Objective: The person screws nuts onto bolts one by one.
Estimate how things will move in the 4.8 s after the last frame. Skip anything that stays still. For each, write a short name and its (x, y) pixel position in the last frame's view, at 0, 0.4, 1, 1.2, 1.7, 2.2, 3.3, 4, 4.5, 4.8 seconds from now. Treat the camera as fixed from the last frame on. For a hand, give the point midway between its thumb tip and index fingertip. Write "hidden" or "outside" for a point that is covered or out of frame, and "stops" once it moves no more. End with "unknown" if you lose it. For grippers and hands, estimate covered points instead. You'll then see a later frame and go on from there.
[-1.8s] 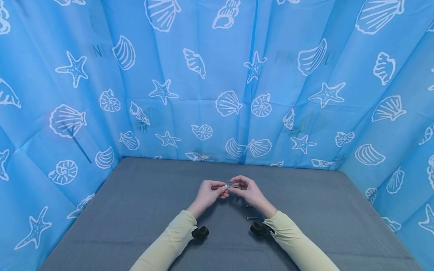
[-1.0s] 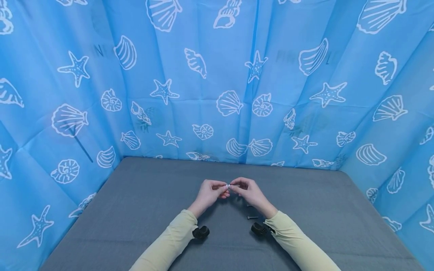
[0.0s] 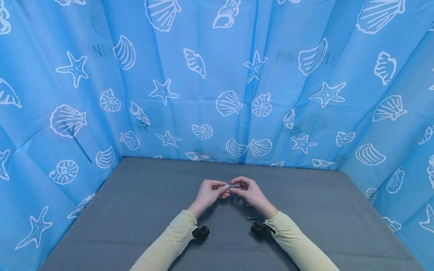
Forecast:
left hand: (232, 187) (232, 187) (232, 186) (231, 186) (230, 185) (229, 187) (227, 185) (238, 188) (250, 198) (253, 201)
right hand: (234, 187) (234, 186) (233, 186) (232, 186) (236, 186) (238, 188) (238, 188) (264, 187) (273, 198) (271, 201)

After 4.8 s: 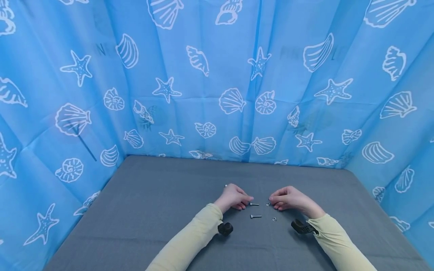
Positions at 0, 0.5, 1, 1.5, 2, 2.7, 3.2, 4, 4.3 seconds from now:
small silver bolt: (254, 204) (255, 205) (255, 204) (251, 201) (236, 193) (234, 190) stops
small silver hex nut: (268, 204) (268, 205) (268, 205) (267, 199) (256, 189) (239, 189) stops
left hand: (256, 200) (256, 205) (256, 205) (252, 203) (237, 195) (235, 190) stops
right hand: (274, 200) (272, 204) (272, 205) (272, 199) (261, 191) (243, 189) stops

